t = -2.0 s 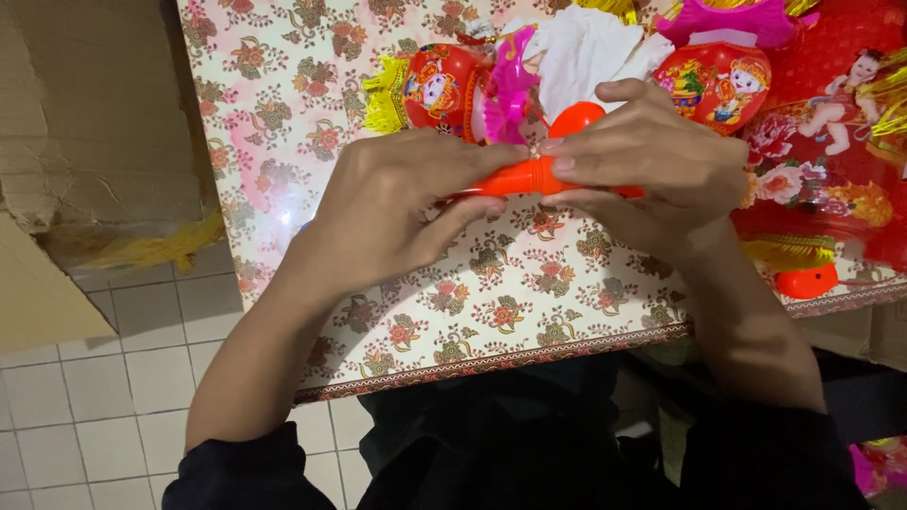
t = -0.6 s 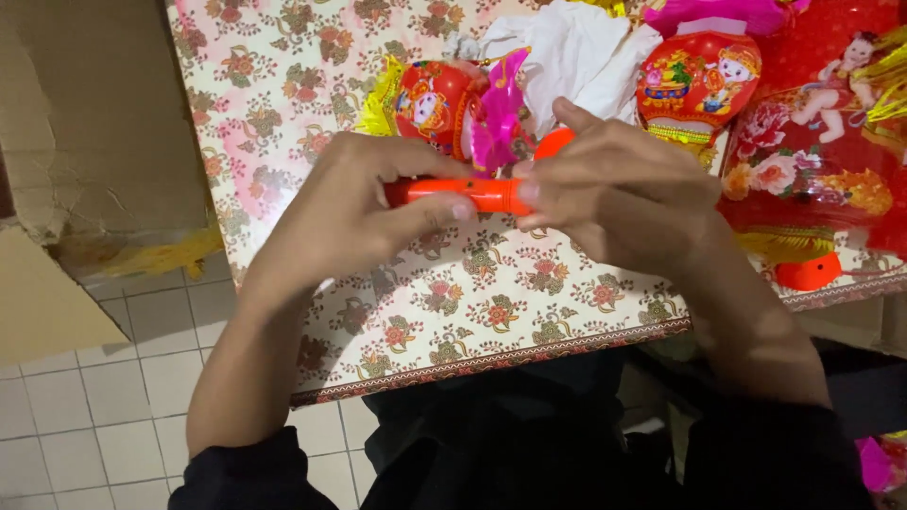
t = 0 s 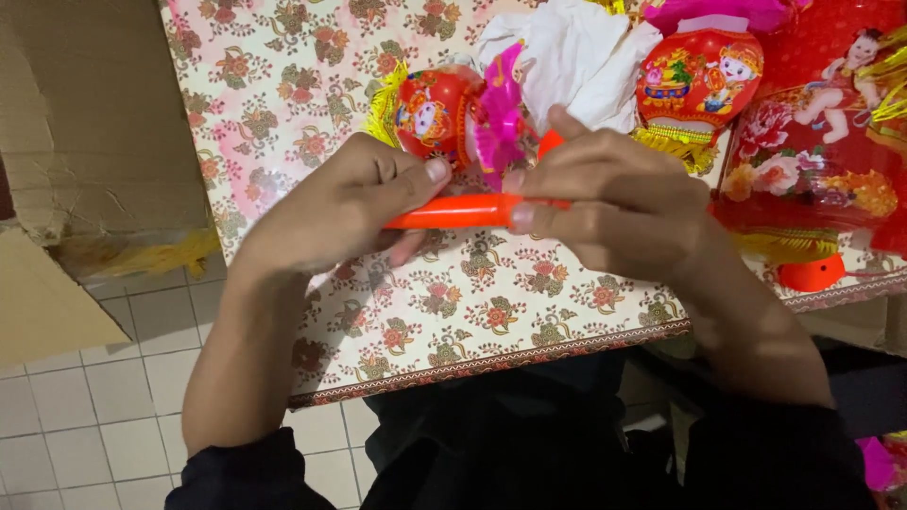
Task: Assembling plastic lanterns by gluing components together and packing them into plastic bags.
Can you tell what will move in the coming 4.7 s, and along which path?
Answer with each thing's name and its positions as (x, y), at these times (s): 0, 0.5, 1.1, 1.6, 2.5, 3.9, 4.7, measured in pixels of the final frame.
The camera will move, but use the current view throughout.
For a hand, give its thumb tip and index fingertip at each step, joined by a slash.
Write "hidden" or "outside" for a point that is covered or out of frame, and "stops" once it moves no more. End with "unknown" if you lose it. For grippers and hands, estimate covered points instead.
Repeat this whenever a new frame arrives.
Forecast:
red lantern with pink roof: (448, 113) (448, 113) (448, 113) (448, 113) (448, 113) (448, 113) (523, 143)
orange handle tube: (437, 213) (457, 178) (470, 167) (480, 168) (480, 166) (489, 171) (386, 90)
orange handle cap with curved head: (539, 184) (543, 178) (566, 168) (577, 169) (565, 167) (568, 169) (470, 53)
left hand: (448, 169)/(434, 242) (486, 205)/(478, 159) (476, 181)/(466, 142) (471, 178)/(466, 142) (472, 178)/(475, 127) (509, 199)/(498, 116) (369, 91)/(420, 55)
right hand: (525, 206)/(523, 218) (529, 198)/(543, 181) (548, 179)/(574, 146) (580, 184)/(587, 146) (562, 186)/(559, 156) (563, 195)/(566, 166) (650, 98)/(612, 16)

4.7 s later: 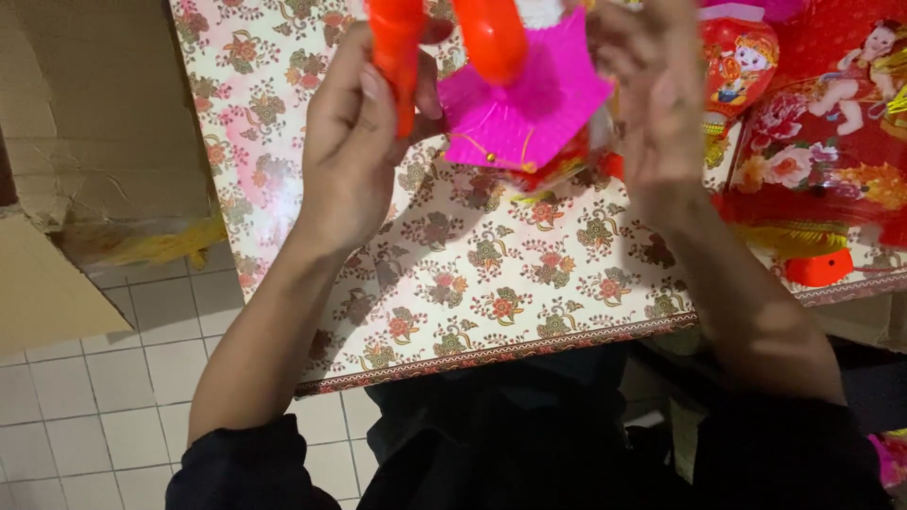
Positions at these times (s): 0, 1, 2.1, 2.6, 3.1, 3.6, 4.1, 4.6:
red lantern with pink roof: (539, 120) (579, 90) (580, 88) (575, 85) (569, 71) (558, 68) (584, 72) (584, 72)
orange handle tube: (398, 68) (382, 85) (389, 100) (384, 108) (321, 46) (363, 63) (447, 146) (462, 172)
orange handle cap with curved head: (485, 31) (396, 18) (402, 17) (396, 14) (366, 10) (440, 24) (525, 105) (530, 124)
left hand: (382, 68)/(433, 33) (386, 85)/(394, 56) (386, 103)/(406, 71) (381, 77)/(397, 79) (352, 43)/outside (398, 59)/(370, 27) (485, 118)/(476, 114) (522, 168)/(496, 143)
right hand: (665, 79)/outside (609, 120)/(661, 36) (598, 110)/(649, 15) (594, 112)/(636, 12) (523, 111)/outside (528, 103)/(579, 2) (521, 171)/(528, 92) (522, 193)/(528, 137)

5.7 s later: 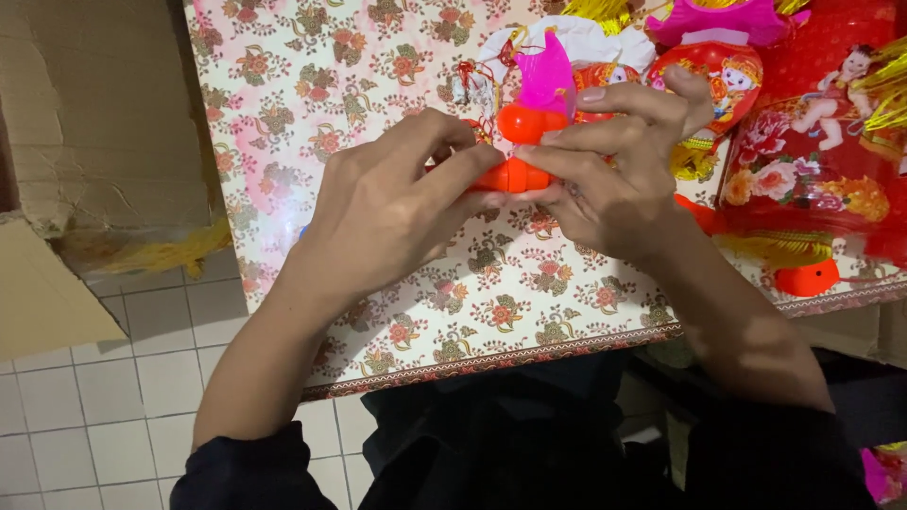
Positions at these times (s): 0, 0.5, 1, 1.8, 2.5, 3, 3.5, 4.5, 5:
red lantern with pink roof: (584, 85) (584, 85) (584, 85) (584, 85) (584, 85) (584, 85) (584, 85) (544, 81) (491, 71)
orange handle tube: (485, 178) (470, 193) (476, 203) (463, 196) (460, 213) (458, 195) (433, 154) (422, 172) (431, 165)
orange handle cap with curved head: (527, 142) (520, 150) (511, 145) (506, 148) (503, 149) (518, 146) (506, 142) (446, 202) (418, 230)
blue and white battery: hidden hidden hidden hidden hidden hidden (469, 120) (477, 164) (477, 153)
left hand: (506, 184)/(487, 159) (507, 227)/(477, 176) (489, 201)/(461, 217) (476, 175)/(478, 182) (478, 188)/(465, 231) (501, 222)/(494, 201) (449, 134)/(476, 135) (460, 165)/(483, 156) (467, 162)/(474, 150)
right hand: (520, 179)/(518, 156) (499, 211)/(506, 170) (495, 184)/(496, 193) (494, 196)/(502, 171) (489, 198)/(491, 184) (497, 178)/(503, 169) (489, 183)/(503, 153) (511, 134)/(517, 72) (497, 137)/(466, 74)

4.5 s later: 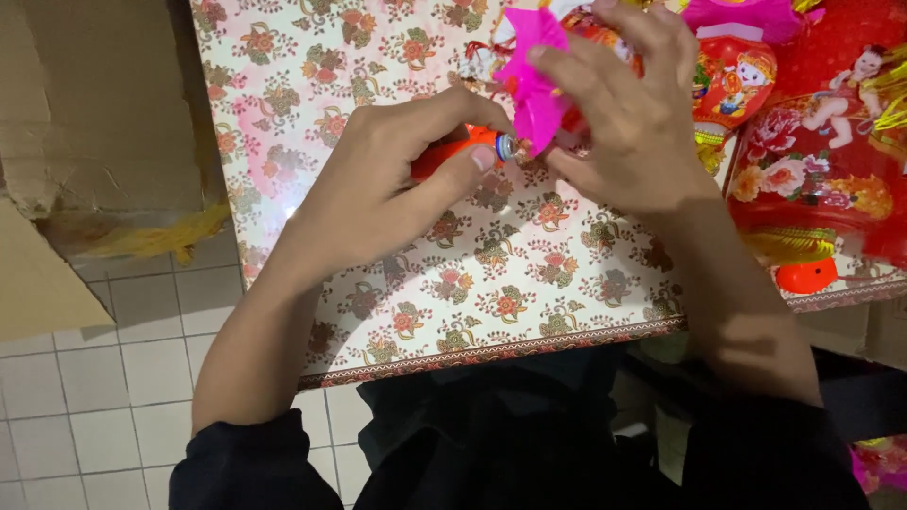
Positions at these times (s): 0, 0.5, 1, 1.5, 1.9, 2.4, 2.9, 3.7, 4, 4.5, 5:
red lantern with pink roof: (574, 64) (527, 57) stops
orange handle tube: (446, 153) (454, 147) (490, 167) (454, 115) (456, 121) (476, 141) (421, 125) (437, 85) (433, 86) (443, 80) (465, 121)
orange handle cap with curved head: (476, 183) (446, 211) (446, 211) (446, 211) (446, 211) (446, 211) (446, 211) (446, 211) (446, 211) (446, 211) (469, 201)
blue and white battery: (505, 146) (503, 137) (540, 160) (595, 100) (581, 109) (570, 138) (569, 133) (568, 126) stops
blue and white battery: hidden hidden hidden hidden hidden hidden hidden (605, 108) (589, 117) (575, 130) (575, 130)
left hand: (489, 146)/(508, 139) (494, 143)/(496, 133) (530, 176)/(529, 155) (488, 110)/(496, 105) (488, 114)/(493, 95) (506, 153)/(504, 119) (508, 116)/(505, 139) (469, 106)/(445, 42) (454, 87)/(441, 42) (457, 98)/(454, 38) (469, 134)/(475, 90)
right hand: (526, 122)/(540, 56) (511, 124)/(490, 56) (536, 170)/(552, 142) (619, 99)/(632, 89) (593, 119)/(605, 105) (565, 154)/(579, 136) (526, 169)/(516, 139) (606, 125)/(619, 119) (595, 142)/(603, 139) (555, 142)/(560, 143) (485, 233)/(426, 223)

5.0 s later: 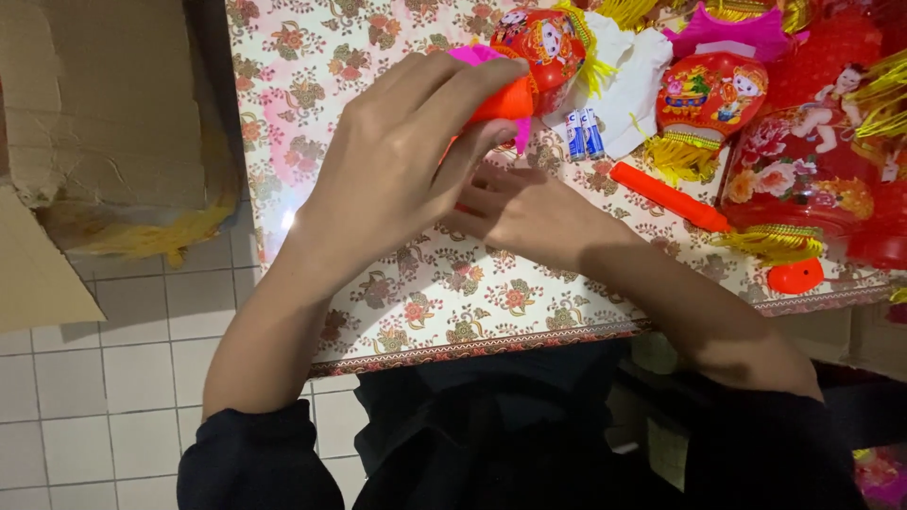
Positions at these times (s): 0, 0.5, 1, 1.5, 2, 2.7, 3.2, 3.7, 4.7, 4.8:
orange handle tube: (502, 99) (493, 91) (493, 128) (509, 150) (492, 163) (503, 153) (495, 135) (502, 132) (517, 128) (511, 131)
orange handle cap with curved head: (493, 166) (529, 160) (589, 132) (548, 155) (543, 162) (561, 153) (575, 149) (587, 144) stops
left hand: (504, 112)/(514, 70) (499, 106)/(506, 66) (527, 150)/(522, 98) (518, 172)/(515, 131) (516, 181)/(508, 163) (525, 172)/(471, 147) (519, 145)/(486, 115) (523, 142)/(485, 126) (533, 136)/(507, 111) (522, 138)/(507, 112)
right hand: (497, 227)/(442, 213) (533, 179)/(516, 144) (586, 133)/(621, 80) (533, 177)/(548, 140) (532, 187)/(537, 145) (551, 180)/(557, 136) (564, 158)/(578, 129) (587, 158)/(584, 121) (582, 155)/(595, 119) (585, 156)/(593, 120)

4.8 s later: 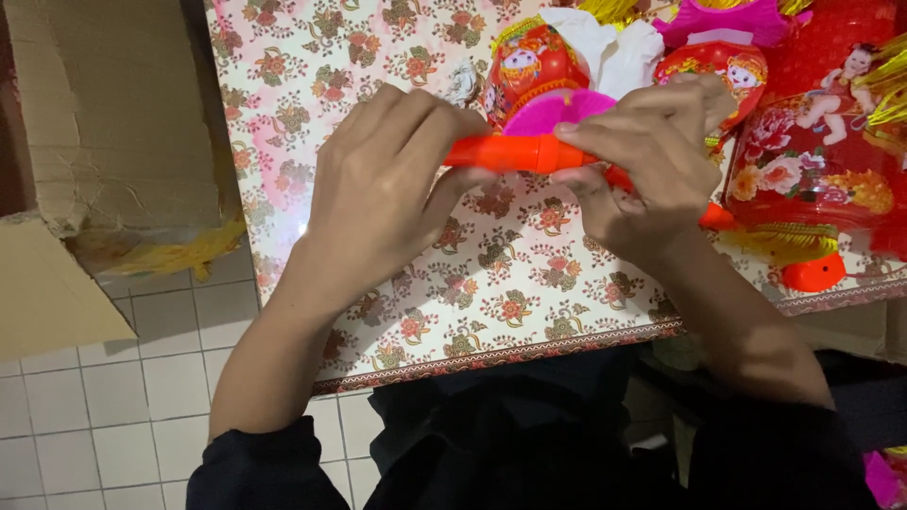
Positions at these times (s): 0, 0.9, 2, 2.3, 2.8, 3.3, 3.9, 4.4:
red lantern with pink roof: (539, 79) (539, 79) (522, 95) (500, 121) (500, 142) (535, 91) (524, 89) (499, 103)
orange handle tube: (479, 152) (490, 154) (441, 83) (412, 69) (397, 97) (385, 91) (405, 92) (415, 93)
orange handle cap with curved head: (567, 153) (584, 152) (535, 36) (485, 26) (423, 9) outside (362, 3) (385, 8)
left hand: (492, 157)/(473, 133) (499, 132)/(471, 151) (430, 110)/(453, 73) (393, 100)/(434, 46) (363, 91)/(429, 49) (348, 38)/(405, 15) (476, 107)/(423, 21) (454, 94)/(421, 18)
right hand: (561, 170)/(569, 131) (575, 175)/(577, 125) (623, 101)/(614, 36) (595, 119)/(608, 6) (499, 211)/(522, 148) (576, 113)/(579, 46) (600, 105)/(572, 40) (533, 138)/(570, 65)

